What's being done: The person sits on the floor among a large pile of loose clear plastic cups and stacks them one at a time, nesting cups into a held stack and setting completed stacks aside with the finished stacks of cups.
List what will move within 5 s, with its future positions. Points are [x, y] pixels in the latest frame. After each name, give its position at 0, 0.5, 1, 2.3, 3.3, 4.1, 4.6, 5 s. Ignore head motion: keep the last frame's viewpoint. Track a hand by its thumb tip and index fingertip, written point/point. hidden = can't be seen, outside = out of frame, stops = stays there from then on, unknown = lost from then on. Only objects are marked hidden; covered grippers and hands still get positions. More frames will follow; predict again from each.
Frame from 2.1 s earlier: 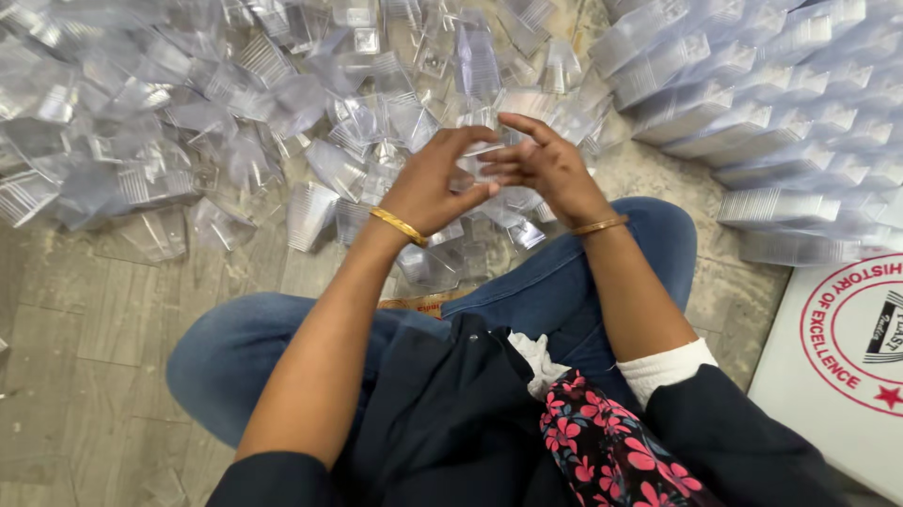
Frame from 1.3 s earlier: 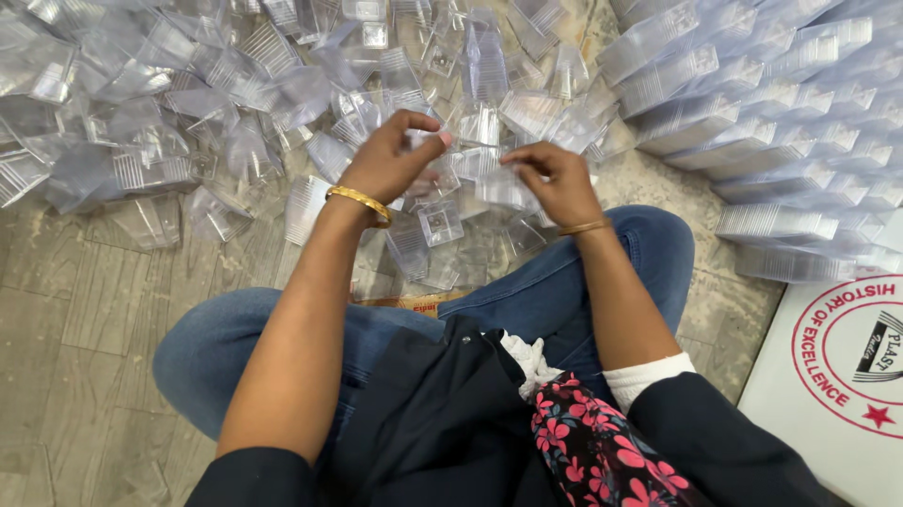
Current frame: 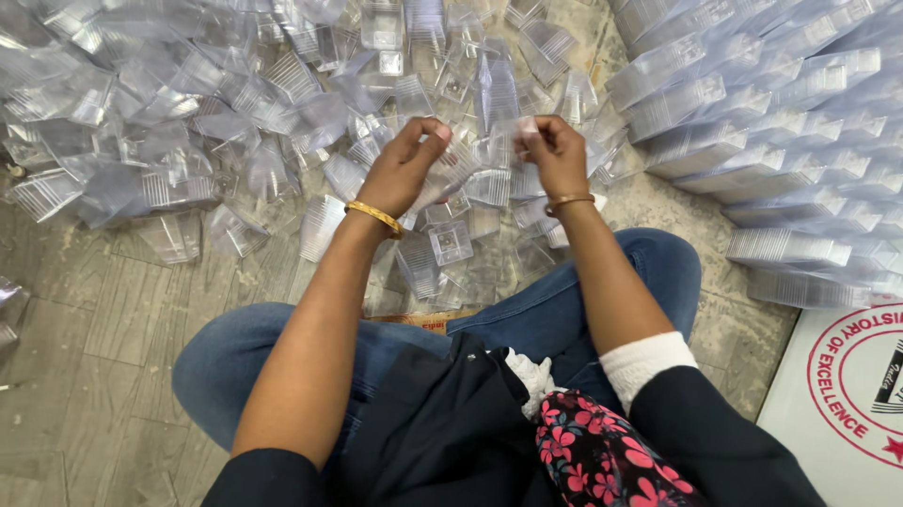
stack of nested clear plastic cups: [442, 166] [469, 199] [430, 169] [459, 219] [442, 167] [478, 229] [460, 196] [461, 213]
clear plastic cup: hidden hidden hidden hidden [588, 147] [588, 147] [569, 168] [575, 168]
left hand: [446, 135]/[449, 137] [482, 176]/[485, 158] [401, 118]/[424, 117] [482, 179]/[476, 162] [435, 115]/[445, 115] [498, 184]/[504, 171] [461, 151]/[470, 148] [474, 168]/[473, 158]
right hand: [523, 132]/[519, 126] [525, 164]/[516, 169] [517, 178]/[544, 162] [528, 180]/[523, 177] [563, 193]/[568, 188] [529, 185]/[525, 182] [568, 163]/[596, 140] [595, 157]/[585, 146]

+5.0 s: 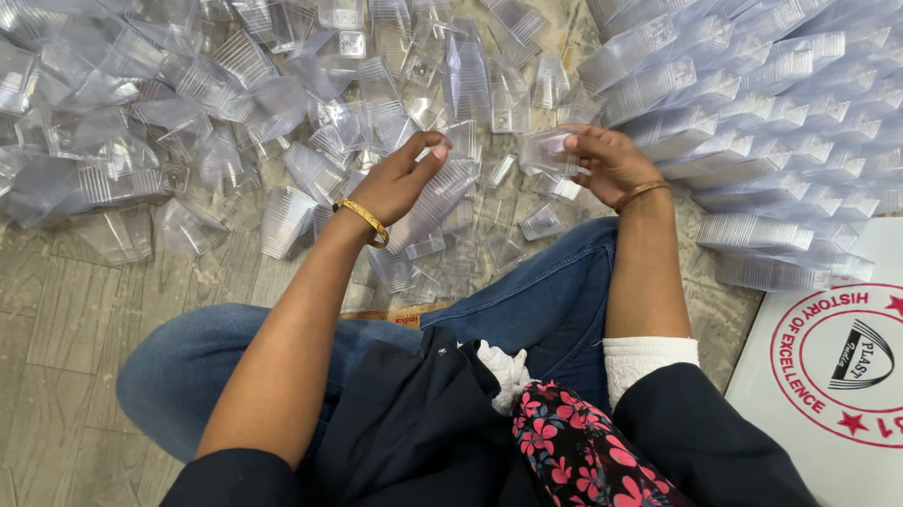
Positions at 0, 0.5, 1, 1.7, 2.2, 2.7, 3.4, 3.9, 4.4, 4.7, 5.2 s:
stack of nested clear plastic cups: [435, 201] [442, 194] [435, 198] [413, 154] [407, 152] [554, 143] [713, 243] [721, 207] hidden hidden hidden
cluster of tall clear cup stacks: [755, 118] [755, 118] [755, 118] [755, 118] [755, 118] [755, 118] [755, 118] [755, 118] [751, 112] [752, 107] [759, 99]
left hand: [447, 154]/[446, 144] [435, 138]/[457, 130] [432, 135]/[457, 139] [368, 102]/[372, 63] [355, 101]/[395, 82] [385, 102]/[413, 92] [370, 105]/[395, 108] [371, 122]/[394, 126] [367, 136]/[388, 144] [369, 131]/[390, 141] [373, 122]/[398, 132]
right hand: [570, 141]/[561, 130] [535, 141]/[537, 137] [540, 123]/[539, 119] [428, 227]/[422, 167] [410, 239]/[466, 123] [549, 207]/[601, 117] [679, 229]/[760, 258] [677, 194]/[758, 241] [810, 173]/[768, 178] [704, 163]/[702, 178] [626, 146]/[630, 155]

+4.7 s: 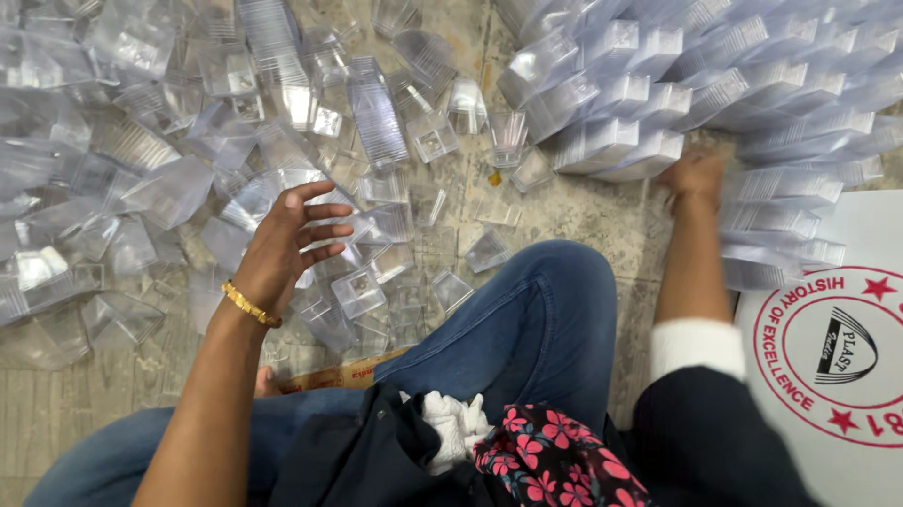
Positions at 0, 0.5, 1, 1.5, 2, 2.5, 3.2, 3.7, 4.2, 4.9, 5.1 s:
cluster of tall clear cup stacks: [713, 82] [713, 77] [712, 74] [710, 57] [722, 36] [748, 32] outside outside outside outside outside
left hand: [293, 193]/[328, 190] [294, 184]/[333, 180] [299, 193]/[339, 191] [288, 197]/[332, 194] [318, 188]/[355, 180] [303, 204]/[345, 195] [301, 236]/[342, 227] [322, 231]/[359, 222] [305, 237]/[343, 226] [277, 260]/[314, 250] [280, 252]/[316, 246]
right hand: [672, 147]/[673, 162] [584, 145]/[592, 152] [600, 118]/[607, 121] [643, 66]/[653, 62] [596, 82]/[573, 55] [652, 78]/[606, 43] [719, 74]/[702, 6] [493, 9]/outside [572, 19]/outside [673, 33]/outside [687, 55]/outside

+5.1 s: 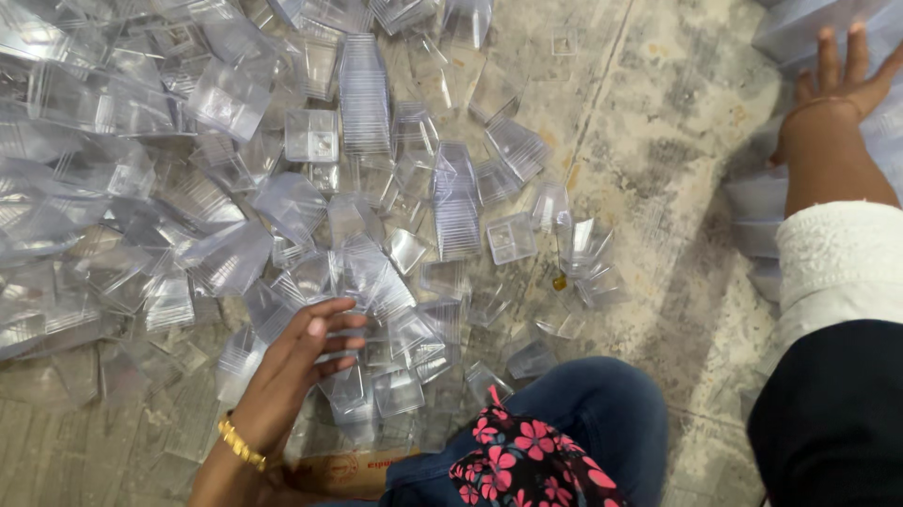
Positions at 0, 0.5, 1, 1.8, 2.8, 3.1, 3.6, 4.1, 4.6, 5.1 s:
stack of nested clear plastic cups: hidden hidden hidden hidden [334, 292] [336, 297] [381, 337] [357, 320] [387, 328] [368, 319]
cluster of tall clear cup stacks: [840, 120] outside [850, 271] stops
left hand: [319, 315]/[353, 304] [340, 290]/[367, 280] [343, 237]/[357, 224] [362, 270]/[329, 228] [317, 276]/[322, 256] [339, 278]/[340, 258] [377, 312]/[396, 285] [354, 293]/[356, 285] [390, 306]/[394, 301] [387, 298]/[385, 277]
right hand: [765, 163]/[802, 56] [706, 228]/[697, 193] [545, 186]/[565, 145] [472, 243]/[469, 224] [424, 282]/[453, 264] [449, 265]/[466, 259] [414, 304]/[407, 294] [419, 349]/[421, 335] [448, 313]/[431, 305] [493, 263]/[490, 259]

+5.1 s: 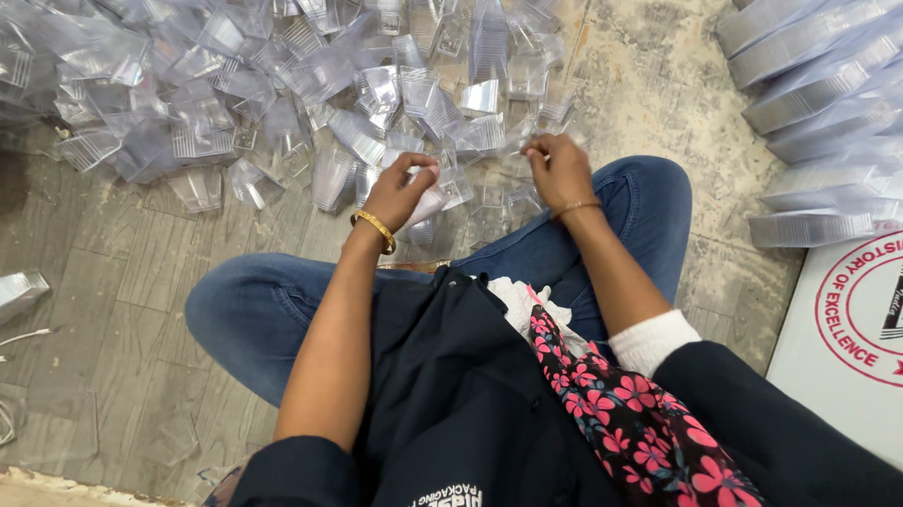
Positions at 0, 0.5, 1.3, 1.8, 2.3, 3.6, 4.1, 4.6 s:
stack of nested clear plastic cups: [420, 197] [287, 174] [383, 191] [422, 198] [409, 198] [416, 184] [434, 206] [431, 187]
short stack of clear plastic cups: [480, 135] [480, 135] [480, 135] [480, 135] [480, 135] [495, 155] [509, 150] hidden
left hand: [437, 171]/[432, 165] [317, 186]/[285, 164] [397, 160]/[380, 170] [432, 169]/[430, 171] [422, 160]/[412, 165] [418, 140]/[417, 147] [447, 168]/[445, 156] [424, 143]/[439, 137]
right hand: [523, 155]/[520, 155] [524, 150]/[518, 140] [481, 206]/[480, 194] [501, 187]/[494, 175] [553, 145]/[562, 145] [504, 181]/[510, 132] [517, 184]/[514, 126] [590, 79]/[580, 48]

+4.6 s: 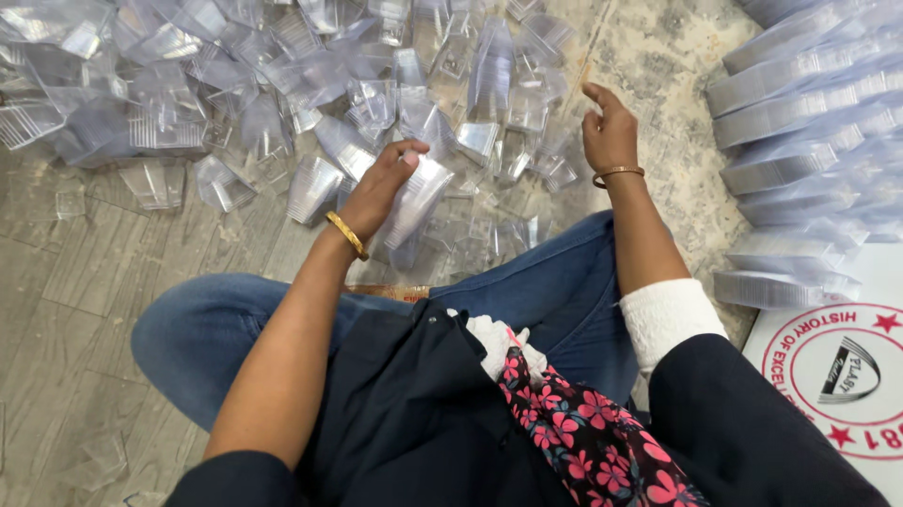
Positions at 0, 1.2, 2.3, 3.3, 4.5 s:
stack of nested clear plastic cups: [415, 204] [423, 224] [431, 225] [439, 174] [419, 193]
left hand: [413, 160]/[428, 153] [431, 184]/[434, 177] [434, 173]/[456, 168] [415, 153]/[402, 107] [379, 137]/[422, 131]
right hand: [583, 114]/[578, 82] [514, 141]/[507, 124] [494, 213]/[483, 189] [438, 236]/[457, 182] [400, 269]/[412, 160]

